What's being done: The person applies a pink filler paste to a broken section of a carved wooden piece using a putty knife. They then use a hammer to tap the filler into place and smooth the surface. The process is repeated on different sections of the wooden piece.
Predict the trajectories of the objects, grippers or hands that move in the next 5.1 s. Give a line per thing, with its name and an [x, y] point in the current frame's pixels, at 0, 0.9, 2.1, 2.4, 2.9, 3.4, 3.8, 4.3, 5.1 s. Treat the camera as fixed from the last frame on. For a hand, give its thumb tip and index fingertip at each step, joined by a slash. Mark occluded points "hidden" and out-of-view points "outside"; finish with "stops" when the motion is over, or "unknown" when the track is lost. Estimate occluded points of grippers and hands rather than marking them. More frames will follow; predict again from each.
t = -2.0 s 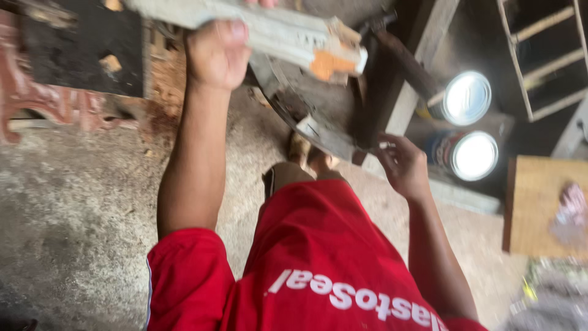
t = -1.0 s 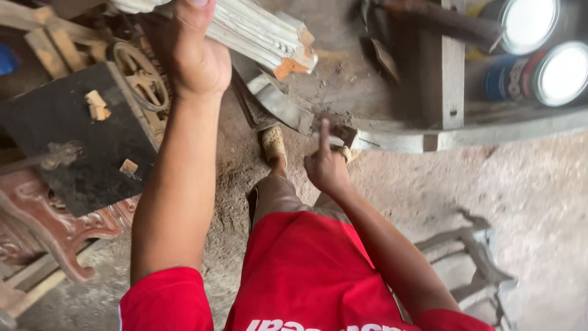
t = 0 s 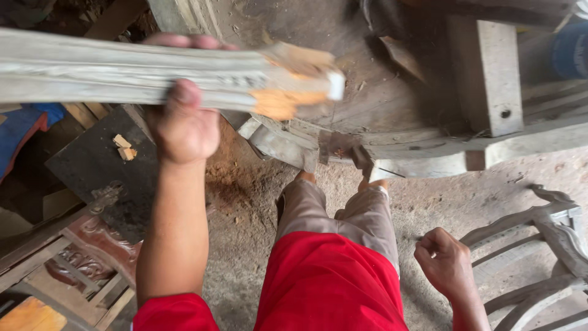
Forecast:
carved whitish wooden furniture leg: [129, 72] [211, 69] [233, 146] [242, 128] [349, 121] [460, 116] [418, 139] [167, 154] [259, 75]
narrow putty knife: hidden hidden hidden outside outside outside outside [525, 212] [439, 231]
left hand: [199, 86]/[195, 49] [218, 53]/[218, 31] [235, 170]/[202, 159] [268, 137]/[235, 109] [381, 127]/[334, 88] [476, 138]/[461, 91] [446, 163]/[429, 101] [213, 145]/[243, 126] [269, 86]/[314, 85]
right hand: [417, 243]/[422, 245] [568, 228]/[570, 228] outside outside outside outside outside [528, 227]/[525, 215] [442, 249]/[439, 238]

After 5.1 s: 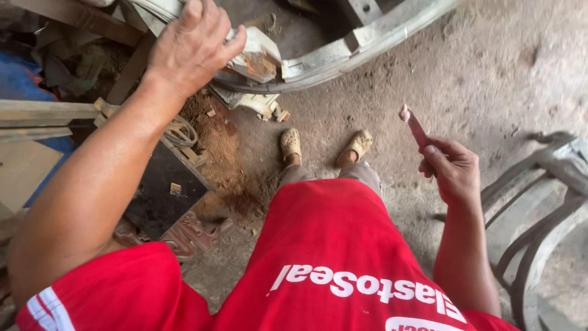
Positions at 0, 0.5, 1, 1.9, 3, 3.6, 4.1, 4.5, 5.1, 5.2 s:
carved whitish wooden furniture leg: [198, 28] [267, 21] [274, 39] [289, 39] [279, 14] [321, 19] [288, 112] [292, 123] stops
narrow putty knife: [419, 136] [395, 150] [397, 152] [392, 156] [395, 155] [388, 155] [378, 130] [365, 126] [372, 126] [371, 117]
left hand: [207, 34]/[240, 28] [266, 20]/[282, 2] [265, 17]/[282, 10] [281, 15]/[286, 6] [286, 55]/[300, 36] [288, 18]/[291, 4] [298, 132]/[284, 100] [292, 134]/[295, 107] [294, 138]/[295, 108] [297, 142]/[295, 109]
right hand: [428, 153]/[424, 144] [399, 163]/[397, 154] [403, 164]/[402, 157] [397, 168]/[396, 160] [400, 167]/[399, 159] [394, 169]/[391, 161] [384, 148]/[382, 139] [370, 141]/[367, 131] [380, 139]/[378, 130] [381, 136]/[379, 126]

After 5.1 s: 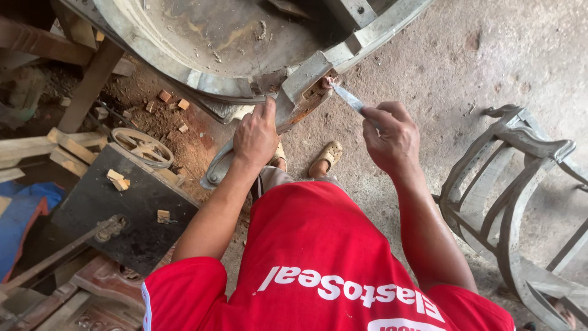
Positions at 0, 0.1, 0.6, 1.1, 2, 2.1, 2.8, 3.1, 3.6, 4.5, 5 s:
carved whitish wooden furniture leg: [266, 115] [268, 111] [269, 122] [272, 120] [270, 122] [270, 118] [270, 119] [261, 118] [245, 41] outside outside
narrow putty knife: [355, 103] [353, 95] [349, 97] [326, 106] [340, 94] [327, 103] [331, 111] [341, 98] outside outside outside
left hand: [272, 126]/[268, 93] [277, 130]/[269, 95] [271, 128]/[269, 103] [273, 126]/[272, 101] [273, 120]/[271, 98] [274, 120]/[270, 96] [274, 120]/[271, 96] [266, 121]/[266, 93] [282, 32]/[294, 24] outside outside
right hand: [364, 116]/[361, 107] [365, 112]/[362, 103] [358, 112]/[355, 103] [340, 121]/[336, 115] [352, 111]/[351, 102] [339, 122]/[339, 112] [344, 124]/[340, 119] [351, 109]/[345, 104] [432, 20]/[428, 13] outside outside

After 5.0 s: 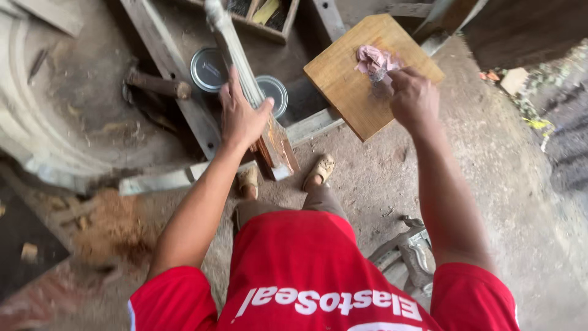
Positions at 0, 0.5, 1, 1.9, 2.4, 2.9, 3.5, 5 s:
carved whitish wooden furniture leg: [248, 87] [240, 95] [255, 97] [254, 95] [254, 99] [253, 100] [257, 103] [259, 105]
narrow putty knife: [390, 81] [381, 74] [310, 153] [305, 159] [298, 156] [290, 147] [299, 168] [316, 170]
left hand: [268, 100]/[229, 68] [261, 90]/[213, 75] [268, 88]/[221, 71] [262, 85]/[217, 67] [261, 87]/[216, 68] [259, 86]/[218, 69] [261, 82]/[223, 71] [261, 84]/[225, 73]
right hand: [399, 74]/[389, 69] [390, 75]/[382, 68] [327, 158]/[321, 153] [329, 155]/[315, 157] [312, 166]/[308, 159] [314, 151]/[301, 150] [316, 175]/[310, 168] [338, 174]/[321, 168]

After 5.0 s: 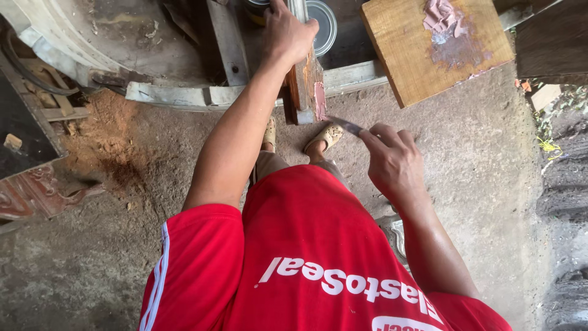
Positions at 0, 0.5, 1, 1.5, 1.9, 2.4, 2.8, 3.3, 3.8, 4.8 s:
carved whitish wooden furniture leg: [300, 46] [302, 43] [278, 36] [268, 81] [273, 82] stops
narrow putty knife: [354, 129] [354, 129] [378, 140] [382, 123] [372, 114] [394, 119] [394, 127] [390, 122] [377, 127] [369, 129]
left hand: [311, 20]/outside [315, 21]/outside [279, 26]/[274, 26] [288, 74]/[289, 57] [291, 78]/[291, 65] [296, 81]/[286, 61] [297, 84]/[285, 63] [296, 82]/[285, 61] [301, 86]/[288, 65] [302, 84]/[287, 63]
right hand: [377, 139]/[360, 128] [375, 143]/[362, 130] [389, 155]/[382, 146] [390, 144]/[386, 135] [372, 135]/[378, 124] [397, 136]/[399, 128] [397, 139]/[398, 132] [396, 139]/[396, 131] [385, 141]/[381, 133] [373, 145]/[372, 135]

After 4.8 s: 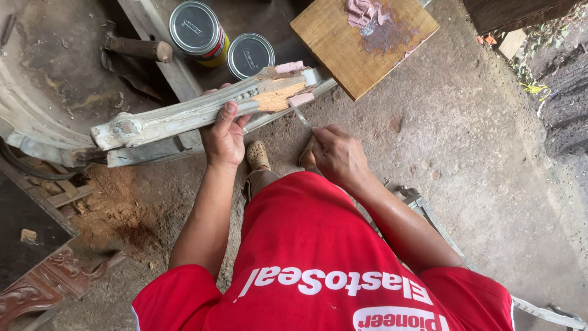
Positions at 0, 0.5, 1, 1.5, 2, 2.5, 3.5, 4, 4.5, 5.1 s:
carved whitish wooden furniture leg: [207, 110] [207, 110] [208, 112] [207, 116] [212, 111] [215, 119] [212, 110] [201, 83] [199, 43] [285, 26]
narrow putty knife: [308, 125] [390, 38] [380, 30] [335, 107] [338, 113] [319, 121] [318, 119] [394, 34] [373, 24] [333, 80]
left hand: [230, 105]/[215, 91] [232, 106]/[218, 90] [230, 106]/[214, 90] [225, 106]/[222, 94] [232, 109]/[218, 93] [239, 110]/[220, 95] [237, 105]/[225, 89] [244, 80]/[230, 65] [248, 49]/[233, 34] outside
right hand: [315, 139]/[313, 130] [397, 47]/[396, 43] [396, 36]/[390, 34] [352, 117]/[346, 111] [342, 128]/[342, 119] [329, 133]/[326, 125] [330, 139]/[321, 131] [403, 49]/[400, 45] [385, 29]/[380, 27] [349, 94]/[346, 86]

